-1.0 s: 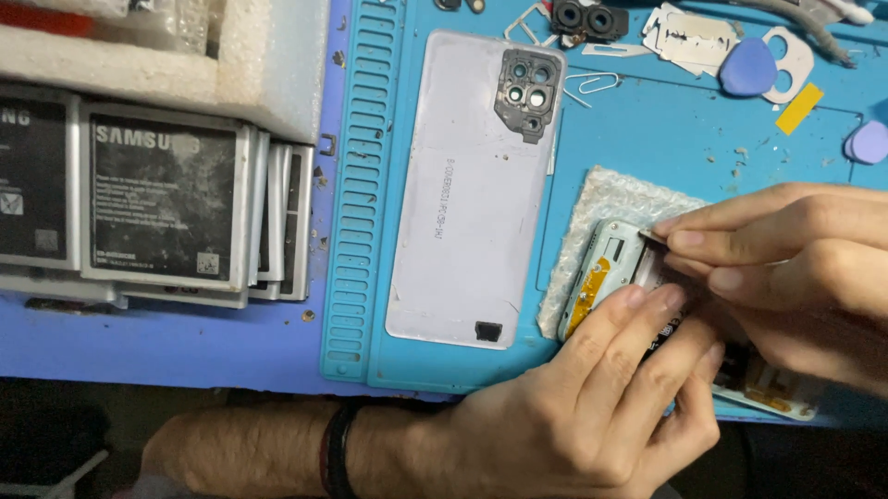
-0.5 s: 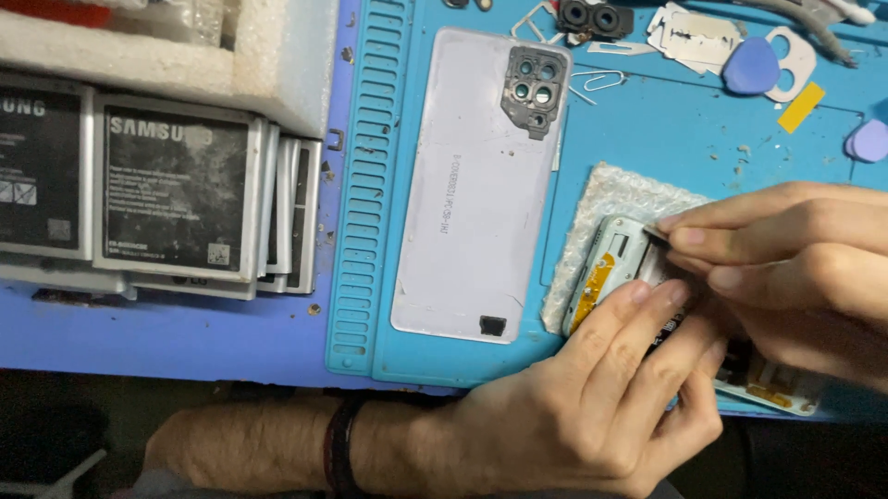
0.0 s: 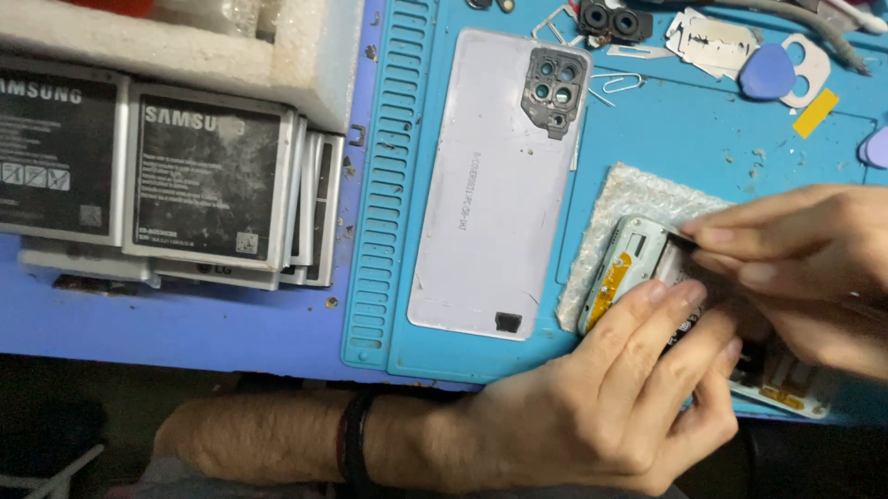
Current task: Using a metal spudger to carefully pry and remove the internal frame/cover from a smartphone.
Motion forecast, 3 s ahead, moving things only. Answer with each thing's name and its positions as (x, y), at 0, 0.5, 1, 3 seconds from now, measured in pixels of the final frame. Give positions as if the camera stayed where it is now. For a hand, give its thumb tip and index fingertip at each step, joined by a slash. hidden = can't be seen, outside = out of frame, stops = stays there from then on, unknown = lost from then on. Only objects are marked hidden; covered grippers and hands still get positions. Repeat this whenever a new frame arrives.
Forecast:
metal spudger: (685, 243) (702, 221) (727, 186) hidden
left hand: (717, 378)/(706, 357) (728, 377)/(704, 366) (729, 381)/(710, 365) (738, 380)/(728, 356)
right hand: (732, 274)/(691, 258) (811, 242)/(812, 237) (660, 234)/(651, 196) unknown

